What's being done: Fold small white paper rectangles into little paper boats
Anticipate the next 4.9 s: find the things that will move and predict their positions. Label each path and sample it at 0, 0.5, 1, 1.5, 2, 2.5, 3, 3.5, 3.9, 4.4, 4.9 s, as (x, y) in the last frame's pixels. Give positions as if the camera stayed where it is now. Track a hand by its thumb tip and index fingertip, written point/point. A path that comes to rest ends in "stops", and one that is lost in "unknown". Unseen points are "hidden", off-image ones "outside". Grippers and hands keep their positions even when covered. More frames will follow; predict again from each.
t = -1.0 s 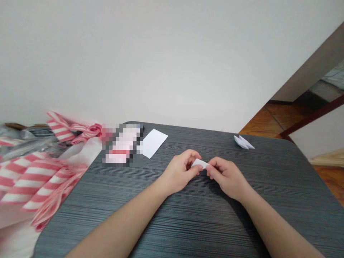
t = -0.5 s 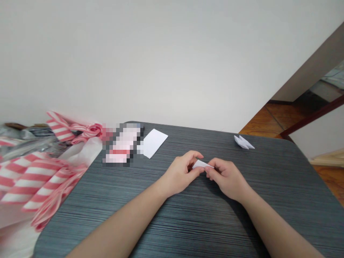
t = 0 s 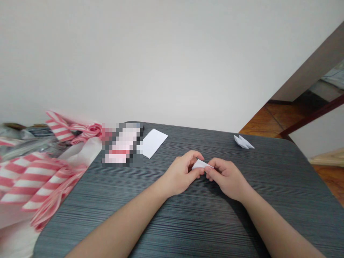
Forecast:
left hand: (203, 170)/(203, 161) (201, 170)/(203, 161) (202, 170)/(204, 159) (200, 167)/(201, 158) (200, 167)/(201, 159) (200, 166)/(201, 157) (199, 165)/(200, 157) (198, 164)/(200, 156) (198, 164)/(201, 155) (206, 174)/(207, 164) (205, 170)/(209, 169)
right hand: (206, 169)/(208, 177) (207, 168)/(208, 175) (206, 170)/(209, 178) (209, 167)/(211, 175) (209, 167)/(211, 175) (211, 166)/(212, 174) (211, 165)/(213, 173) (212, 164)/(213, 171) (212, 163)/(213, 170) (211, 167)/(213, 174) (210, 165)/(210, 172)

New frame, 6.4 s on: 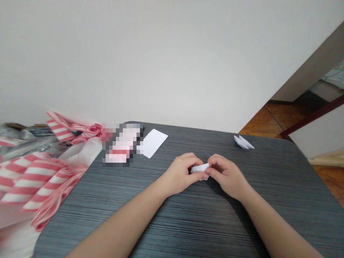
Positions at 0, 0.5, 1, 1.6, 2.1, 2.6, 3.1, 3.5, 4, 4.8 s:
folded white paper: (200, 169) (205, 174) (206, 175) (206, 172) (205, 170) (202, 171) (201, 173) (204, 163) stops
left hand: (208, 176)/(206, 172) (204, 170)/(201, 174) (204, 170)/(203, 174) (203, 169)/(201, 173) (205, 170)/(202, 175) (202, 166)/(195, 175) (201, 163)/(197, 173) (200, 162)/(197, 171) (199, 162)/(198, 170) (196, 159)/(198, 167)
right hand: (206, 169)/(208, 172) (206, 169)/(208, 173) (207, 166)/(209, 172) (205, 171)/(209, 177) (204, 173)/(207, 183) (205, 173)/(208, 185) (206, 175)/(208, 186) (211, 165)/(212, 178) (212, 165)/(211, 175) (212, 163)/(211, 173)

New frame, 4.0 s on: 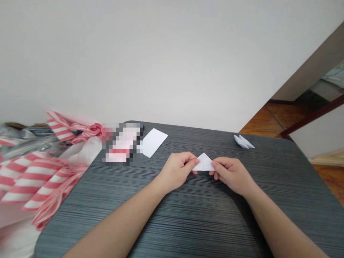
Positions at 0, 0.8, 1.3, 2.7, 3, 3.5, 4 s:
left hand: (199, 161)/(197, 169) (196, 158)/(197, 166) (202, 163)/(201, 166) (202, 165)/(201, 171) (205, 171)/(205, 167) (201, 166)/(205, 168) (201, 162)/(201, 171)
right hand: (211, 164)/(211, 174) (212, 163)/(211, 172) (208, 168)/(209, 179) (209, 165)/(210, 168) (210, 164)/(210, 167) (207, 169)/(205, 162) (209, 165)/(212, 171)

